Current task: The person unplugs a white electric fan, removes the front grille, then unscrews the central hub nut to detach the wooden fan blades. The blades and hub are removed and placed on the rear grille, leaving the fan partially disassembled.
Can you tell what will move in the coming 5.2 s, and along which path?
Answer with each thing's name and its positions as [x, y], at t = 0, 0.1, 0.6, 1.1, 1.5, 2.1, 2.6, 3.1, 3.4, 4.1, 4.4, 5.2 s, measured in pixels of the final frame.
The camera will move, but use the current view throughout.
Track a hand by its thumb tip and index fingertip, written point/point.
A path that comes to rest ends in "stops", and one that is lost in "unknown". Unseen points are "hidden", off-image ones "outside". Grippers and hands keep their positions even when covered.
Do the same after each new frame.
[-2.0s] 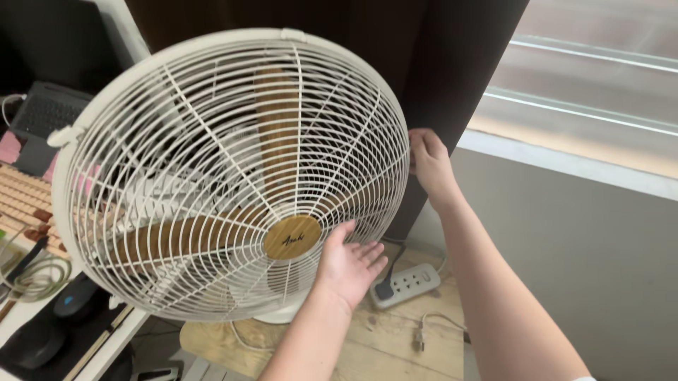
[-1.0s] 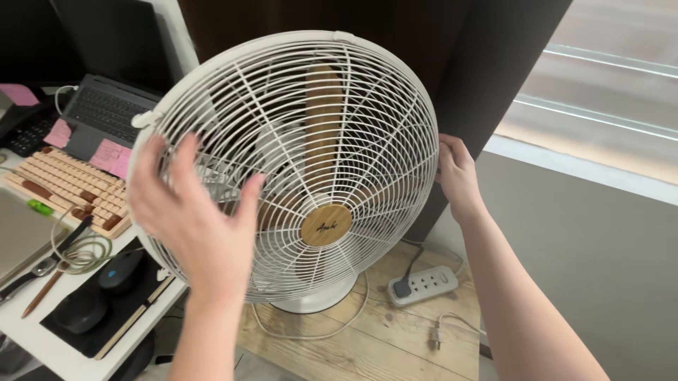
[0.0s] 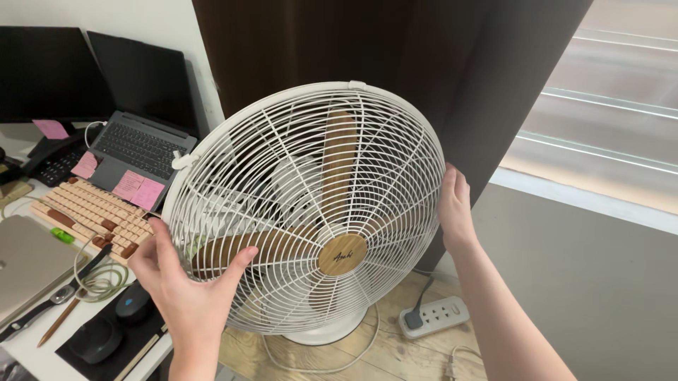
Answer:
white wire front fan grille: [320, 220] [320, 219] [321, 221] [329, 230] [350, 256] [421, 309] [436, 337] [440, 344] [441, 343] [425, 343] [423, 345] [423, 331]
left hand: [253, 255]/[147, 216] [251, 253]/[147, 212] [248, 254]/[156, 224] [249, 270]/[150, 236] [270, 311]/[163, 268] [342, 355]/[265, 326] [361, 369]/[304, 347] [370, 379]/[321, 354] [371, 375]/[323, 347] outside/[323, 343] outside/[326, 337] [332, 378]/[329, 326]
right hand: [453, 170]/[446, 165] [454, 161]/[448, 156] [463, 153]/[449, 152] [480, 165]/[466, 166] [516, 197]/[491, 193] [580, 243]/[565, 248] [587, 293]/[587, 300] [585, 319]/[592, 325] [587, 332]/[594, 324] outside/[551, 361] outside outside/[540, 373]

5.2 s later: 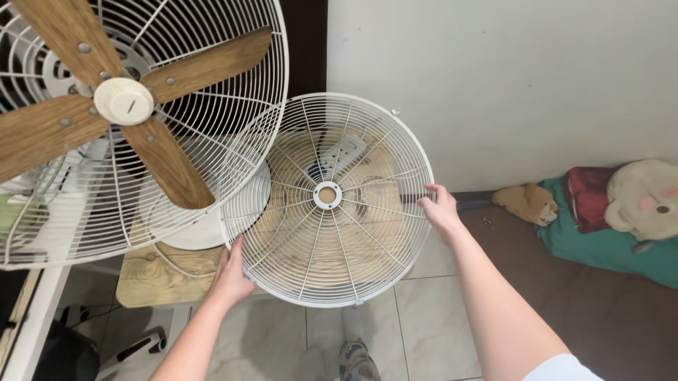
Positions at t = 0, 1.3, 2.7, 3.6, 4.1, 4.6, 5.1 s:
white wire front fan grille: [327, 197] [335, 214] stops
wooden fan blades: [122, 102] [122, 102] [104, 109] [102, 103] [105, 105] stops
white round hub nut: [123, 102] [123, 102] [79, 108] [95, 107] [100, 114] [118, 111] [121, 116]
left hand: [260, 275]/[236, 234] [119, 182]/[110, 168] [60, 124]/[71, 118] [55, 127]/[66, 112] [60, 123]/[71, 113] [63, 123]/[70, 114] [64, 125]/[73, 120]
right hand: [420, 202]/[428, 185] [209, 129]/[215, 103] [87, 132]/[98, 112] [95, 127]/[106, 97] [92, 135]/[111, 87] [107, 118]/[143, 108] [109, 131]/[148, 114]

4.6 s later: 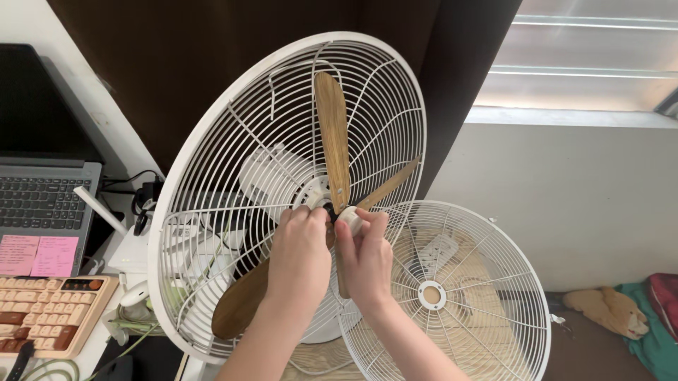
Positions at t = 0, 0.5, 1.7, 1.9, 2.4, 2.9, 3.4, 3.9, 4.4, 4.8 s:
wooden fan blades: [340, 214] [342, 217] [352, 216] [351, 218] [353, 221] [357, 221] [360, 220] [359, 220] [354, 222] [348, 221]
white round hub nut: [349, 220] [351, 224] [358, 225] [358, 225] [361, 227] [363, 230] [365, 231] [365, 230] stops
left hand: [321, 231]/[321, 223] [322, 232]/[324, 228] [332, 233]/[336, 224] [331, 234]/[335, 223] [331, 238]/[330, 217] [335, 255]/[356, 216] [337, 259]/[363, 210] [337, 259]/[362, 211] [336, 257]/[356, 220] [330, 253]/[349, 215]
right hand: [341, 225]/[361, 217] [339, 235]/[368, 222] [352, 246]/[386, 230] [353, 249]/[386, 231] [349, 247]/[381, 218] [347, 245]/[378, 220] [346, 245]/[375, 217] [346, 242]/[372, 225] [348, 245]/[361, 227] [350, 246]/[357, 233]

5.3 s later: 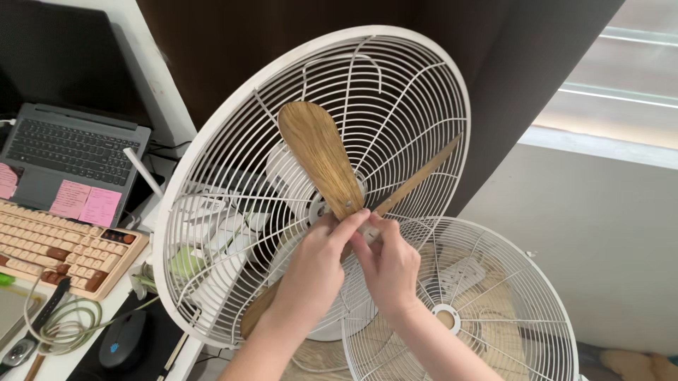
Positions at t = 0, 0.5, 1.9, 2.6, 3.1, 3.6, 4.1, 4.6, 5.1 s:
left hand: [336, 251]/[363, 212] [336, 248]/[363, 221] [339, 244]/[360, 200] [341, 241]/[354, 199] [338, 244]/[365, 207] [344, 248]/[366, 214] [344, 252]/[365, 213] [356, 247]/[367, 208] [347, 251]/[364, 206]
right hand: [356, 235]/[373, 221] [355, 245]/[362, 225] [354, 242]/[372, 210] [354, 223]/[378, 222] [346, 237]/[365, 224] [358, 235]/[386, 222] [361, 242]/[378, 228] [366, 232]/[383, 223] [357, 236]/[390, 226]

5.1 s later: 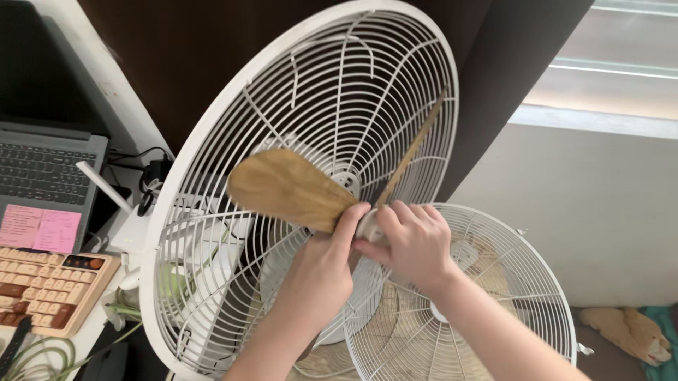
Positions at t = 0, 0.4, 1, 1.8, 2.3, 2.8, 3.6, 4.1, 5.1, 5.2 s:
white round hub nut: [371, 225] [376, 224] [377, 219] [377, 228] [381, 223] [388, 226] [384, 223] [381, 230] stops
white fan body with rear grille: [312, 185] [324, 185] [324, 193] stops
left hand: [344, 255]/[359, 206] [356, 249]/[367, 204] [353, 256]/[366, 203] [361, 255]/[368, 207] [363, 244]/[366, 203] [365, 247]/[365, 205] [364, 245]/[365, 205] [356, 251]/[359, 206] [356, 259]/[357, 205] [357, 259]/[359, 206]
right hand: [354, 239]/[388, 224] [385, 209]/[384, 228] [372, 234]/[383, 209] [376, 238]/[389, 221] [389, 242]/[397, 215] [389, 246]/[401, 218] [385, 230]/[402, 216] [375, 238]/[392, 216] [377, 248]/[384, 220] [376, 244]/[390, 216]

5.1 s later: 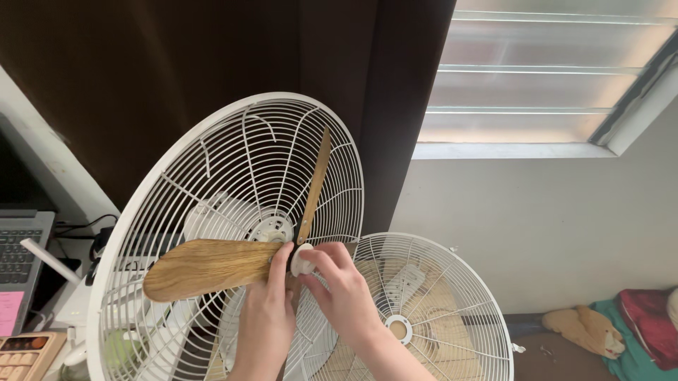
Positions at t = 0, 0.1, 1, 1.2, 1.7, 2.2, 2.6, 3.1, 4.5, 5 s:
right hand: [301, 278]/[305, 253] [301, 274]/[311, 248] [302, 275]/[313, 250] [304, 274]/[314, 250] [306, 275]/[315, 244] [302, 277]/[305, 242] [302, 280]/[302, 251] [303, 273]/[316, 241] [303, 285]/[310, 241] [301, 286]/[301, 248]

